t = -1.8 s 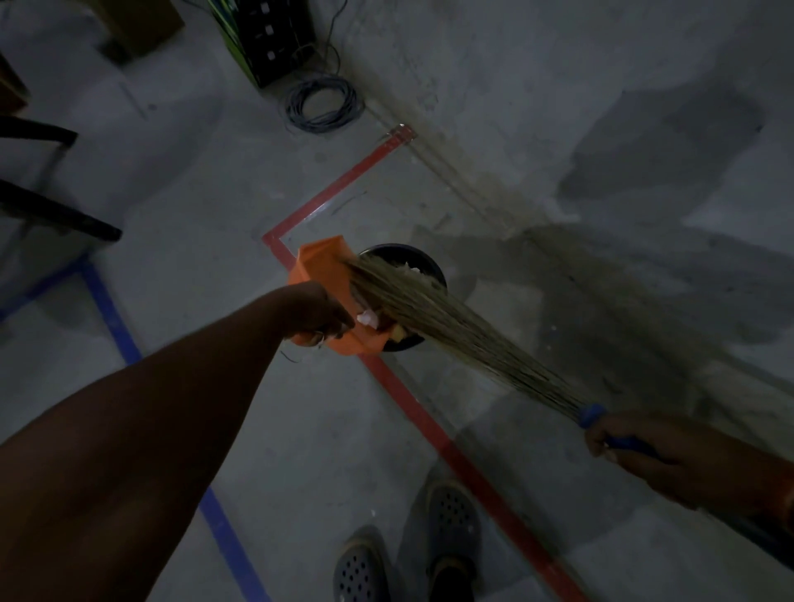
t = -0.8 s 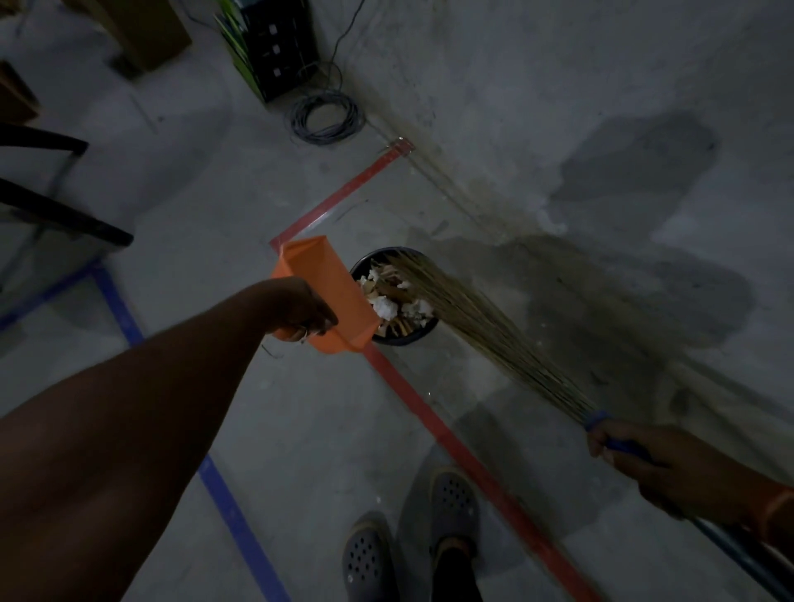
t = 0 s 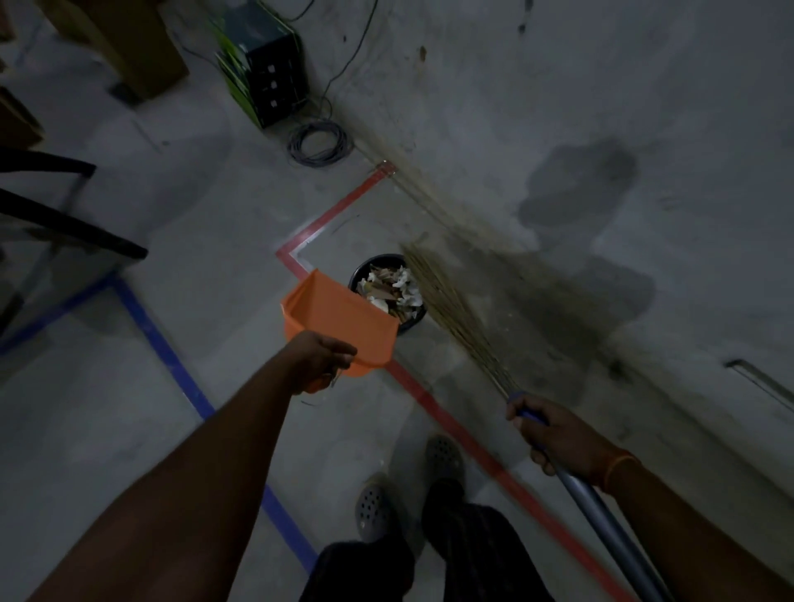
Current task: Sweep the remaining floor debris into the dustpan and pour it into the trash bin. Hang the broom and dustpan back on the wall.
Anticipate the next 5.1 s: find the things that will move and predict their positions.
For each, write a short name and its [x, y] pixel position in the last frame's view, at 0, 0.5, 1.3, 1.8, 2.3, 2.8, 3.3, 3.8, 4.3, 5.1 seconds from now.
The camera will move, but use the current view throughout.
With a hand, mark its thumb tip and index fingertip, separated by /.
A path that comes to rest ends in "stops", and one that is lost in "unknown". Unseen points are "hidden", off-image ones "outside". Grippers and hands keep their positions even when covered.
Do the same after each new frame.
orange plastic dustpan: [341, 323] [324, 338] [307, 265] [343, 258] [386, 351] outside outside hidden hidden hidden
straw broom with metal handle: [514, 398] [508, 406] [529, 339] [534, 378] outside outside hidden hidden hidden hidden
left hand: [345, 364]/[350, 354] [335, 402]/[343, 391] [334, 344]/[339, 327] [353, 337]/[362, 321] [348, 438]/[365, 423] outside outside unknown
right hand: [520, 420]/[512, 422] [508, 422]/[501, 422] [532, 367]/[524, 367] [535, 405]/[526, 406] outside outside unknown

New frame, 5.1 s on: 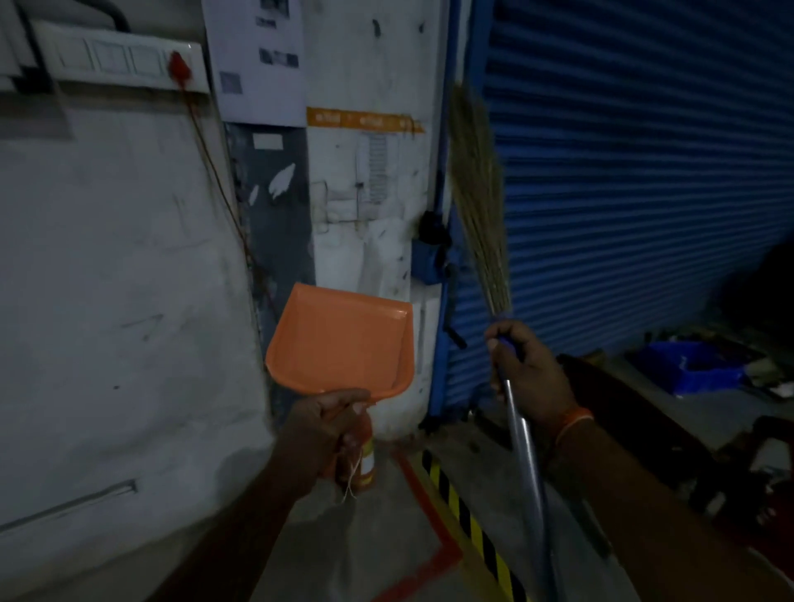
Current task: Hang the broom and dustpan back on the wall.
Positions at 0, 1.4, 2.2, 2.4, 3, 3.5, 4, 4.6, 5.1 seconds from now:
orange plastic dustpan: [342, 343] [392, 103] [405, 66] [405, 70] [407, 90] [406, 109] [405, 112] [405, 114] [405, 105]
straw broom with metal handle: [504, 329] [452, 120] [449, 86] [449, 87] [447, 84] [443, 70] stops
left hand: [362, 406]/[369, 398] [381, 146]/[387, 136] [374, 74]/[373, 61] [373, 58]/[374, 49] [392, 37]/[390, 13] [402, 44]/[405, 27] [407, 39]/[409, 21] [405, 36]/[411, 17] [409, 6]/outside
right hand: [493, 343]/[485, 342] [444, 128]/[442, 125] [444, 96]/[439, 93] [442, 95]/[439, 93] [438, 94]/[438, 89] [429, 79]/[433, 63] [427, 80]/[433, 65] [426, 88]/[429, 77] [431, 87]/[429, 72]

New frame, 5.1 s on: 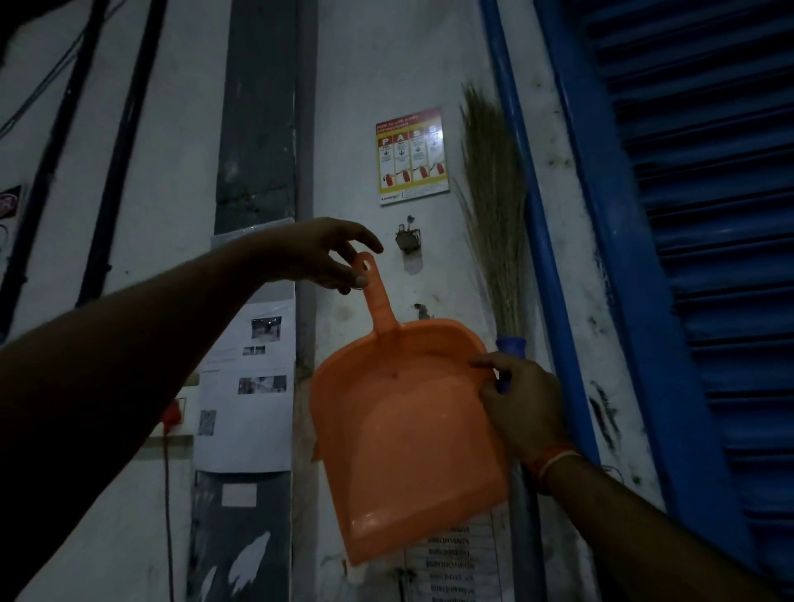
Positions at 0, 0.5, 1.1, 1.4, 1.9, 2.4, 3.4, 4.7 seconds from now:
orange plastic dustpan: [407, 432] [412, 427] [413, 423] [408, 404] [404, 377] [413, 376] [417, 392] [397, 388]
straw broom with metal handle: [511, 346] [520, 345] [516, 347] [505, 333] [489, 311] [492, 314] [502, 327] [514, 342]
left hand: [365, 279]/[383, 250] [348, 253]/[359, 249] [366, 241]/[379, 227] [373, 220]/[391, 202] [389, 215]/[389, 201] [407, 226]/[395, 208] [405, 240]/[391, 211] [478, 428]/[473, 410]
right hand: [488, 383]/[473, 358] [496, 379]/[479, 353] [492, 382]/[476, 356] [482, 364]/[468, 340] [472, 340]/[456, 319] [478, 341]/[461, 324] [482, 353]/[469, 334] [502, 364]/[475, 349]

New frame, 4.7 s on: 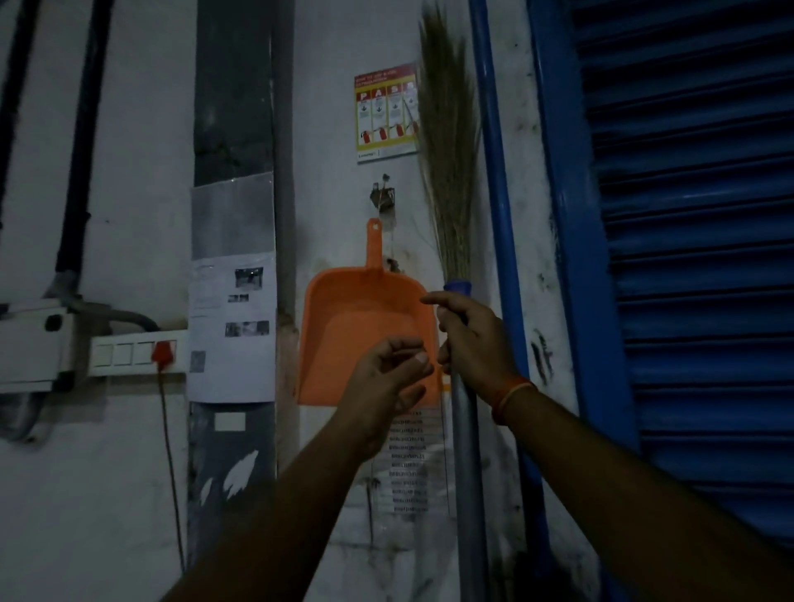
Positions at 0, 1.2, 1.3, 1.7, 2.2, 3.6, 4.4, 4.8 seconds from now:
straw broom with metal handle: [458, 290] [246, 348] [234, 376] [195, 517] [151, 571] [267, 491] [340, 458] [379, 430]
left hand: [424, 359]/[423, 346] [104, 518]/[126, 466] [56, 532]/[96, 472] [18, 521]/[43, 480] [52, 409]/[21, 370] [204, 277]/[203, 219] [353, 247]/[368, 208] [385, 272]/[396, 235]
right hand: [448, 309]/[427, 296] [212, 467]/[178, 426] [205, 494]/[171, 453] [146, 548]/[114, 539] [173, 592]/[132, 574] [260, 286]/[261, 289] [331, 363]/[322, 349] [446, 270]/[429, 261]

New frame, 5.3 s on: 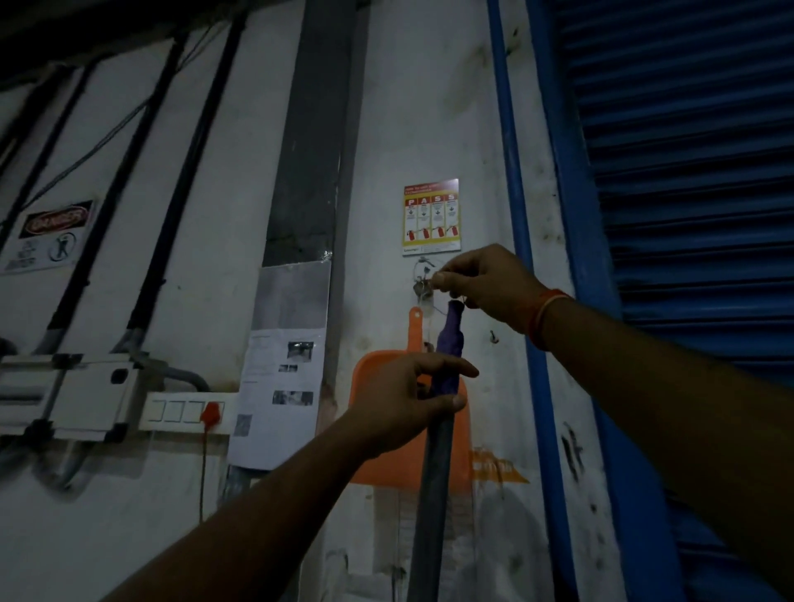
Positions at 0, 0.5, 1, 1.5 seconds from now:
straw broom with metal handle: [434, 478] [401, 427] [423, 404] [424, 407]
left hand: [464, 397]/[475, 365] [409, 370]/[420, 349] [421, 349]/[430, 330] [418, 350]/[427, 332]
right hand: [439, 276]/[436, 281] [419, 280]/[422, 281] stops

